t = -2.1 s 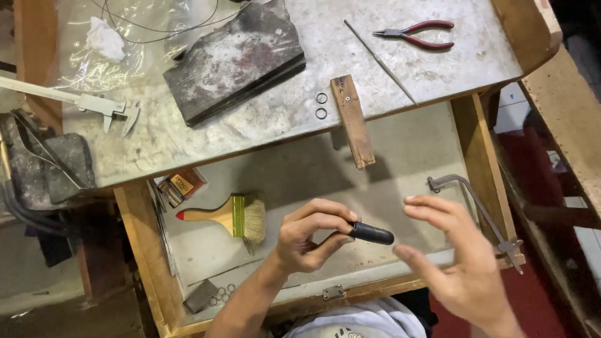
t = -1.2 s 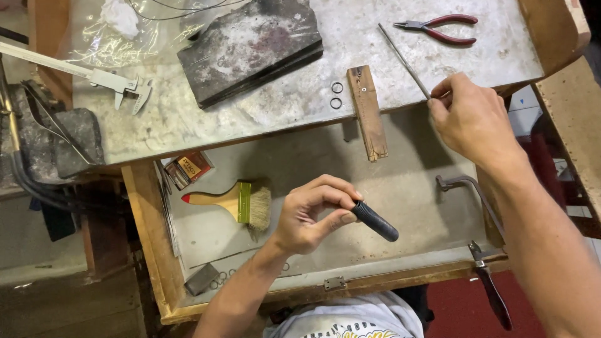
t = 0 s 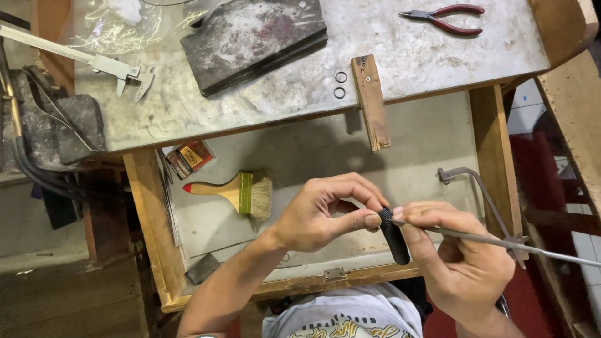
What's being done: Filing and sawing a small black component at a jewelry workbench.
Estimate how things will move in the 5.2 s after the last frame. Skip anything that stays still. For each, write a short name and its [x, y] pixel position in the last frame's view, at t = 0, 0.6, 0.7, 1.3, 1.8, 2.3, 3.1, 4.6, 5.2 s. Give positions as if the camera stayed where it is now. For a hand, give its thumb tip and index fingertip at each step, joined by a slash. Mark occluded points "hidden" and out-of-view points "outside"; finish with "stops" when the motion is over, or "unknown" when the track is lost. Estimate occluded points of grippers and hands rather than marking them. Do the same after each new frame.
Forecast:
thin metal needle file: [498, 243] [504, 245] [504, 245] [506, 247] [508, 245] [513, 243] [513, 221] [517, 253] [522, 270]
right hand: [407, 227]/[414, 220] [403, 223]/[410, 221] [403, 225]/[410, 220] [404, 225]/[410, 222] [400, 224]/[406, 221] [405, 222]/[409, 220] [434, 212]/[433, 208] [403, 225]/[412, 226] [444, 233]/[448, 228]

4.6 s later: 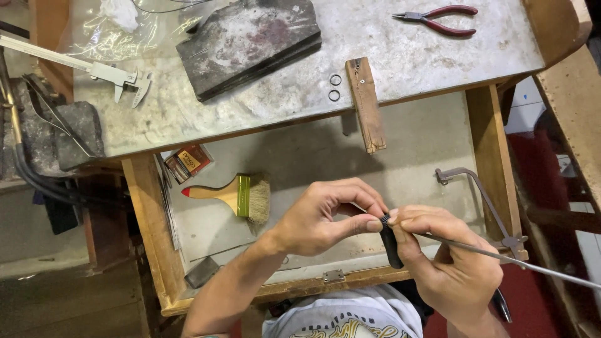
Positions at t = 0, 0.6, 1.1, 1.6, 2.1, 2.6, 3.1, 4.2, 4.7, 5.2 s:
black rod wrapped with wire coil: [391, 241] [390, 243] [382, 250] [381, 255] [380, 255] [380, 255] [381, 239] [396, 207] [391, 189] [362, 191]
thin metal needle file: [500, 257] [503, 271] [436, 286] [426, 284] [424, 283] [426, 282] [431, 267] [445, 254] [450, 237] [426, 121]
left hand: [379, 225]/[382, 219] [375, 226]/[379, 220] [368, 234]/[370, 227] [361, 238]/[368, 235] [360, 240]/[366, 235] [361, 239]/[366, 234] [368, 230]/[372, 222] [302, 107]/[298, 103] [378, 165]/[379, 174] [358, 204]/[362, 185]
right hand: [396, 228]/[405, 229] [438, 236]/[442, 230] [391, 267]/[416, 246] [377, 262]/[407, 250] [375, 262]/[405, 248] [376, 260]/[406, 248] [387, 246]/[409, 227] [394, 213]/[413, 198] [383, 195]/[401, 179] [416, 58]/[433, 88]

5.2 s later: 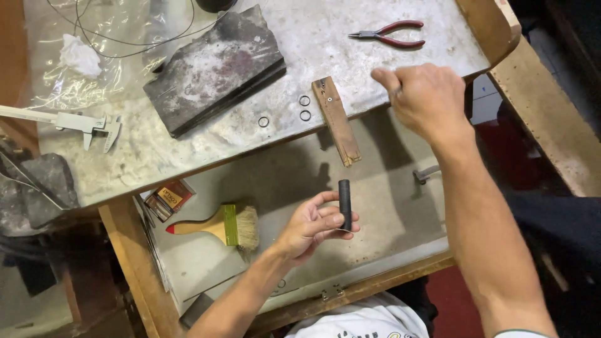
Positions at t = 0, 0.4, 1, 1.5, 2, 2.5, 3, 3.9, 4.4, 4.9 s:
black rod wrapped with wire coil: [345, 205] [340, 185] [350, 179] [346, 169] [337, 157] [337, 160] stops
thin metal needle file: [393, 130] [366, 60] stops
left hand: [343, 218]/[345, 198] [343, 197]/[349, 180] [355, 190]/[357, 171] [351, 181]/[353, 163] [347, 171]/[349, 152] [345, 170]/[347, 154] [344, 169]/[345, 156] [343, 167]/[343, 159] [340, 167]/[337, 154] [342, 168]/[339, 155]
right hand: [374, 74]/[395, 99] [376, 92]/[385, 57] [360, 197]/[371, 186] [355, 183]/[366, 175] [350, 174]/[361, 169] [353, 170]/[361, 169] [352, 169]/[359, 169] [351, 169]/[357, 169] [351, 169]/[358, 167] [344, 174]/[357, 164]

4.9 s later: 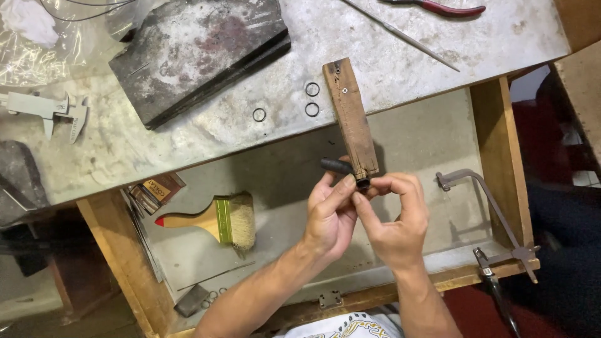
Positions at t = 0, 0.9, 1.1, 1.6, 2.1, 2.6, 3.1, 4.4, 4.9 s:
jeweler's saw with black handle: [508, 228] [508, 228] [508, 228] [508, 228] [508, 228] [508, 228] [508, 228] [409, 178] [403, 168]
left hand: [354, 179]/[351, 158] [358, 185]/[354, 152] [356, 184]/[358, 156] [357, 184]/[357, 154] [358, 184]/[353, 150] [357, 184]/[357, 154] [356, 185]/[358, 159] [355, 184]/[367, 166] [356, 181]/[364, 155]
right hand: [356, 188]/[374, 178] [372, 195]/[387, 189] [384, 201]/[399, 195] [386, 200]/[395, 193] [385, 199]/[392, 192] [382, 199]/[389, 194] [390, 216]/[393, 210] [384, 227]/[392, 200] [387, 212]/[381, 194]

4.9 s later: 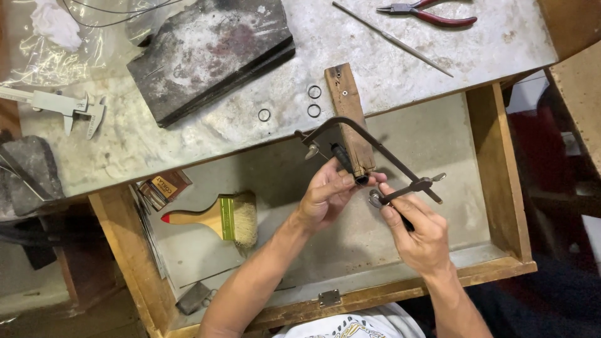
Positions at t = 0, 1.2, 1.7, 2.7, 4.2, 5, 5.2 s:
jeweler's saw with black handle: [400, 166] [412, 182] [385, 201] [390, 200] [373, 202] [375, 213] [377, 218]
right hand: [384, 208]/[379, 191] [370, 230]/[372, 200] [364, 229]/[375, 204] [362, 228]/[372, 204] [363, 239]/[375, 210] [366, 249]/[377, 226] [367, 253]/[377, 229]

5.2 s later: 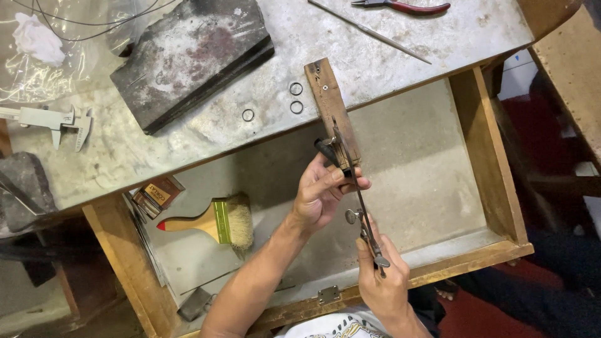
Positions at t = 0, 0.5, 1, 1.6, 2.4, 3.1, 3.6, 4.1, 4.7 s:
jeweler's saw with black handle: [364, 208] [362, 206] [363, 203] [360, 195] [363, 206] [361, 192] [365, 205] [363, 201] [365, 209]
left hand: [342, 174]/[344, 147] [341, 174]/[343, 145] [340, 176]/[344, 149] [340, 172]/[345, 158] [341, 174]/[346, 153] [341, 173]/[346, 158] [342, 174]/[346, 154] [340, 174]/[346, 156] [342, 175]/[350, 160]
right hand: [359, 245]/[367, 220] [357, 244]/[368, 216] [359, 241]/[367, 213] [355, 233]/[364, 206] [359, 241]/[367, 214] [354, 230]/[363, 202] [362, 243]/[368, 215] [357, 240]/[366, 211] [361, 249]/[371, 221]

